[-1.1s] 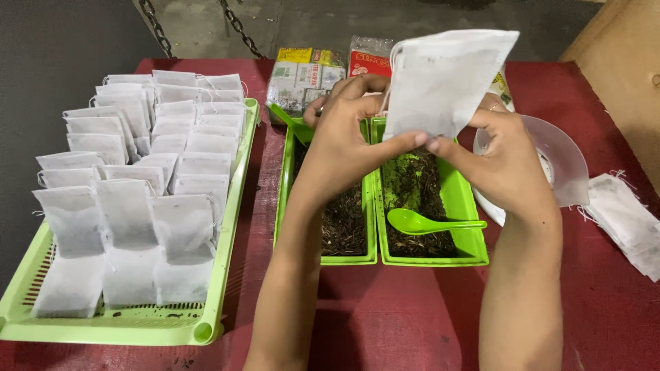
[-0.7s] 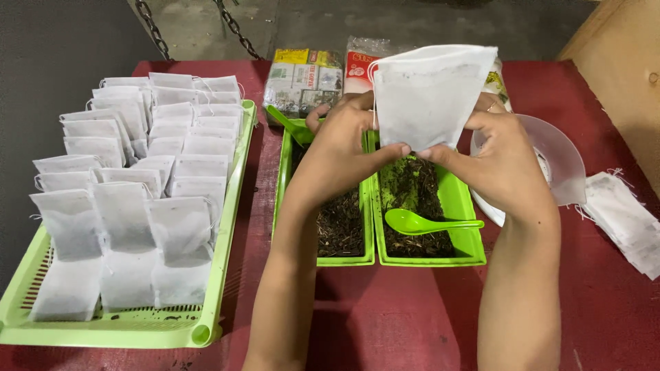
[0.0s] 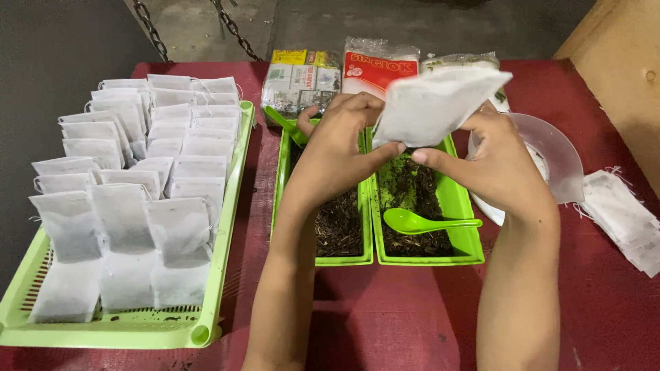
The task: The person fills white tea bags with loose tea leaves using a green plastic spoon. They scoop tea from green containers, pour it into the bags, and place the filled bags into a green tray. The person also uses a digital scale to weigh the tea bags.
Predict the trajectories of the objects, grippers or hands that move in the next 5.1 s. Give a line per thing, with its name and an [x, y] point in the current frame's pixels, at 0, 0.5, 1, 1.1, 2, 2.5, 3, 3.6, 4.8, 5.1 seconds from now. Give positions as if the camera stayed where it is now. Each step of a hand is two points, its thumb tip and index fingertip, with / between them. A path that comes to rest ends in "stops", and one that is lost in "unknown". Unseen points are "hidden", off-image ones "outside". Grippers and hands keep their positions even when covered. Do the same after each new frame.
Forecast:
white drawstring tea bag: [431, 109] [422, 113] [414, 112] [413, 117] [436, 106] [436, 109] [433, 116] [421, 122] [417, 148] [410, 157]
left hand: [401, 145]/[391, 133] [411, 141]/[403, 126] [406, 132]/[399, 105] [407, 136]/[398, 115] [404, 126]/[401, 136] [402, 127]/[407, 128] [413, 169]/[406, 140] [414, 167]/[408, 149] [413, 135]/[413, 129] [416, 143]/[413, 141]
right hand: [413, 151]/[416, 133] [417, 145]/[417, 135] [434, 134]/[416, 120] [431, 133]/[419, 122] [433, 128]/[433, 125] [419, 143]/[423, 115] [416, 141]/[419, 99] [405, 145]/[414, 155] [428, 138]/[432, 136] [422, 139]/[422, 130]

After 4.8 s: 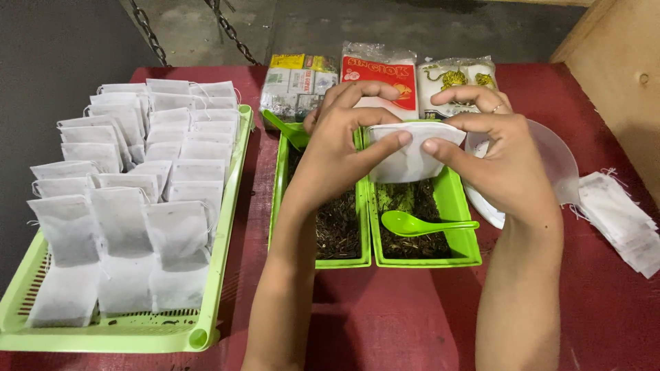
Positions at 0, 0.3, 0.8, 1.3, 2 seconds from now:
left hand: [409, 139]/[409, 133] [412, 146]/[409, 145] [398, 135]/[395, 126] [389, 130]/[391, 120] [400, 138]/[394, 125]
right hand: [423, 142]/[427, 140] [418, 143]/[417, 134] [426, 145]/[418, 125] [438, 135]/[414, 120] [415, 141]/[426, 126]

